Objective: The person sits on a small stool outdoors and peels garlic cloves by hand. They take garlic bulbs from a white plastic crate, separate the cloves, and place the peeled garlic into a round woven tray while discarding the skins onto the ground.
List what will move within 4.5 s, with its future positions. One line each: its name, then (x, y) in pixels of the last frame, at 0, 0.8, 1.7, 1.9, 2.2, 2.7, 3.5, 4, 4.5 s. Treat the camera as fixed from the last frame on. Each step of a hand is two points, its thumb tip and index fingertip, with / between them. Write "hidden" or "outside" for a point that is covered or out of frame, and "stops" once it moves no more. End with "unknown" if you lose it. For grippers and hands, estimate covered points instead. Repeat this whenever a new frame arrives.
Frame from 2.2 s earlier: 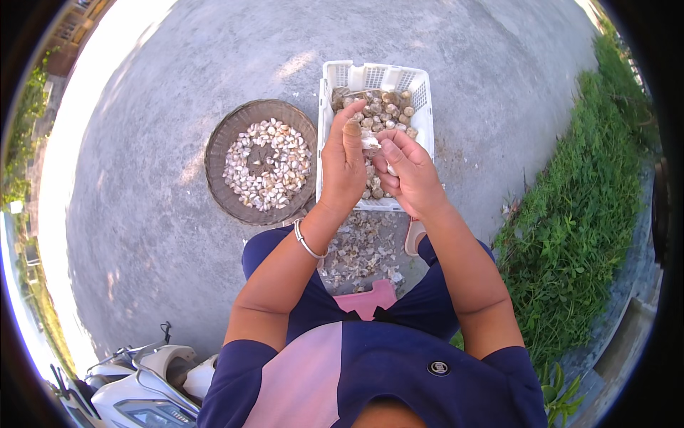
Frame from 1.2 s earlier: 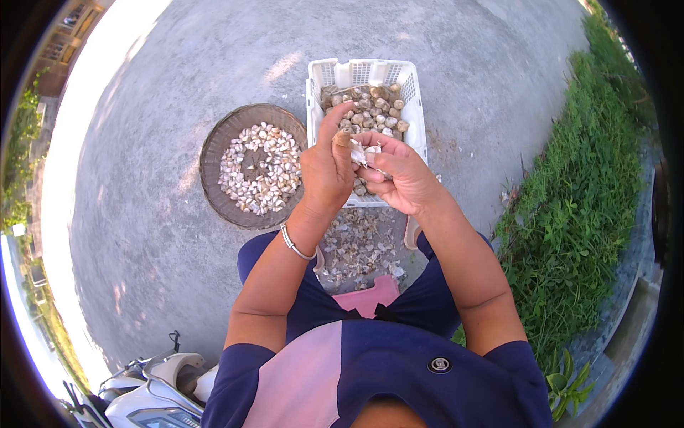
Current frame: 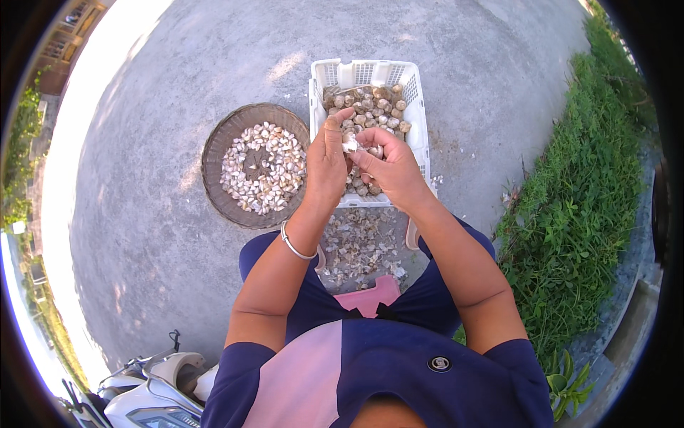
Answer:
partly peeled garlic piece: (351, 143) (352, 141) (343, 146) (346, 144) (350, 155) (354, 159) (358, 151) stops
left hand: (328, 116)/(354, 112) (331, 115)/(361, 116) (328, 121)/(366, 120) (335, 125)/(360, 133) (340, 125)/(366, 135) (344, 126)/(367, 127) (350, 126)/(361, 122) (339, 121)/(353, 117) (345, 126)/(357, 120)
right hand: (354, 153)/(352, 145) (375, 147)/(368, 141) (366, 122)/(355, 115) (371, 130)/(363, 123) (362, 151)/(355, 144) (363, 156)/(357, 150) (367, 146)/(359, 146) (367, 144)/(359, 141) (359, 149)/(357, 145)

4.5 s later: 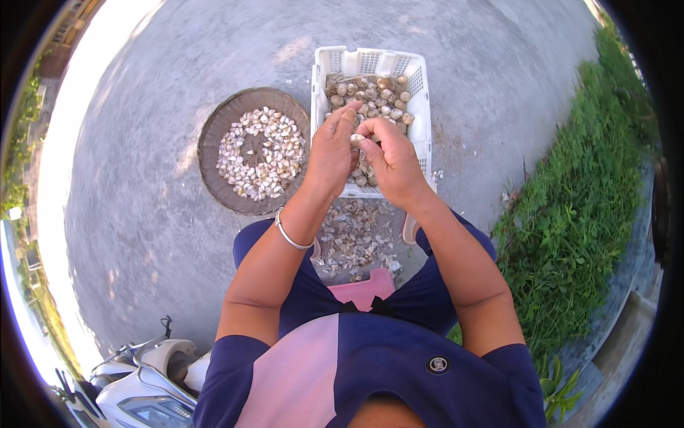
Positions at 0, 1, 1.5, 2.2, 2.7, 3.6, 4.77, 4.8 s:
partly peeled garlic piece: (358, 139) (384, 128) (376, 134) (365, 142) (384, 132) (409, 121) hidden hidden
single garlic clove: hidden hidden hidden (348, 133) (350, 144) (362, 150) hidden hidden
left hand: (350, 113)/(363, 109) (375, 165)/(366, 138) (379, 128)/(373, 103) (312, 107)/(359, 100) (324, 111)/(371, 105) (339, 118)/(378, 118) (271, 135)/(269, 132) (281, 136)/(277, 132)
right hand: (364, 138)/(362, 134) (393, 123)/(387, 124) (376, 133)/(370, 133) (371, 141)/(367, 137) (384, 140)/(364, 121) (412, 121)/(404, 118) (443, 221)/(441, 218) (441, 220)/(439, 218)

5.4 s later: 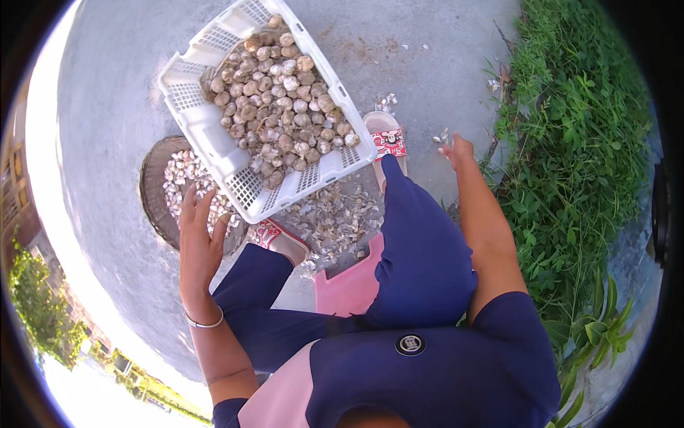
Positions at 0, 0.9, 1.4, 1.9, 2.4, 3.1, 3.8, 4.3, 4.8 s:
brown garlic bulb: hidden (281, 130) (274, 141) (229, 153) (201, 292) (301, 295) (307, 281) (310, 276) (316, 271)
left hand: (222, 216)/(209, 191) (271, 288)/(259, 256) (273, 290)/(259, 257) (257, 282)/(241, 251) (147, 281)/(203, 238) (267, 272)/(307, 287) (281, 260)/(313, 270) (283, 256)/(317, 262) (294, 255)/(327, 260)
right hand: (452, 130)/(448, 135) (296, 147)/(288, 138) (280, 151)/(270, 134) (240, 164)/(221, 144) (226, 310)/(179, 292) (304, 295)/(304, 292) (313, 285)/(313, 282) (317, 275)/(320, 274) (324, 280)/(303, 262)

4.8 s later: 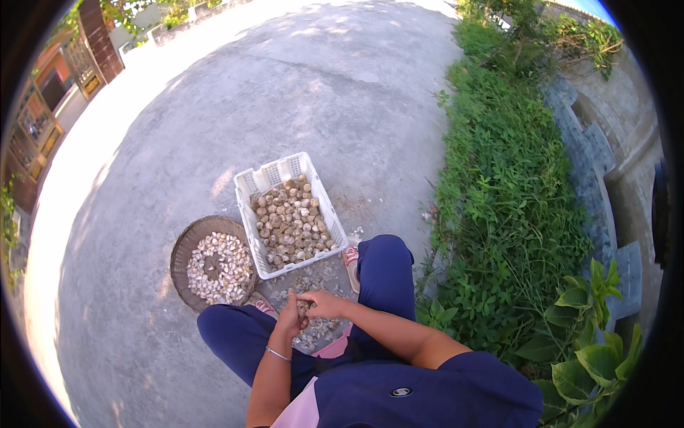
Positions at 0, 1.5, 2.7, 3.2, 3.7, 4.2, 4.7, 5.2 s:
left hand: (291, 290)/(312, 304) (293, 290)/(313, 298) (288, 290)/(311, 296) (286, 289)/(310, 296) (286, 289)/(304, 295) (298, 293)/(303, 298) stops
right hand: (308, 314)/(295, 300) (311, 304)/(302, 299) (306, 306)/(301, 302) (306, 302)/(303, 302) (306, 303)/(304, 301) (309, 306)/(310, 306) (309, 305)/(308, 305) (311, 310)/(312, 299)

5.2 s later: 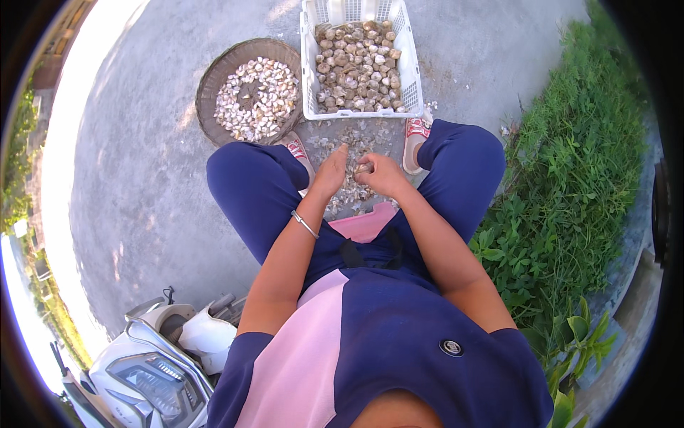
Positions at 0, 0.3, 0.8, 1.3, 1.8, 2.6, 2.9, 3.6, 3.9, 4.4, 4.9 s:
brown garlic bulb: (362, 169) (359, 76) hidden hidden hidden hidden hidden hidden hidden hidden hidden
white garlic bulb: hidden hidden hidden hidden hidden (371, 58) (350, 75) (349, 175) (349, 176) (344, 167) (347, 178)
left hand: (345, 148)/(346, 153) (371, 174)/(366, 170) (389, 191)/(387, 178) (382, 178)/(384, 154) (388, 174)/(387, 155) (392, 179)/(391, 161) (354, 126)/(362, 127) (336, 155)/(352, 158) (340, 159)/(350, 167) (326, 148)/(344, 155) (331, 151)/(356, 166)
right hand: (357, 175)/(361, 161) (374, 109)/(371, 104) (360, 97)/(358, 97) (392, 67)/(393, 52) (392, 76)/(396, 65) (372, 64)/(375, 54) (356, 87)/(350, 65) (356, 167)/(358, 164) (355, 169)/(357, 168) (364, 165)/(361, 160) (354, 169)/(350, 165)

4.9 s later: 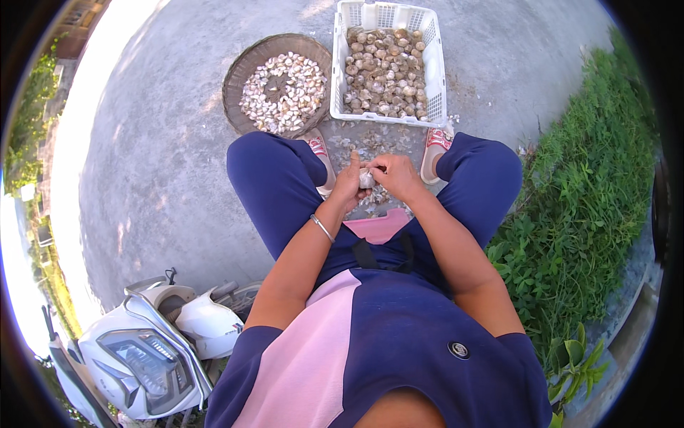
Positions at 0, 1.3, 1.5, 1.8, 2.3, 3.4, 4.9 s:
left hand: (353, 151)/(375, 168) (352, 151)/(371, 161) (354, 152)/(372, 163) (354, 150)/(370, 157) (351, 148)/(367, 160) (348, 151)/(372, 163) (339, 147)/(362, 153)
right hand: (374, 170)/(370, 167) (370, 168)/(368, 165) (370, 170)/(371, 168) (380, 163)/(378, 161) (371, 186)/(359, 165) (370, 167)/(370, 166) (383, 176)/(373, 168)

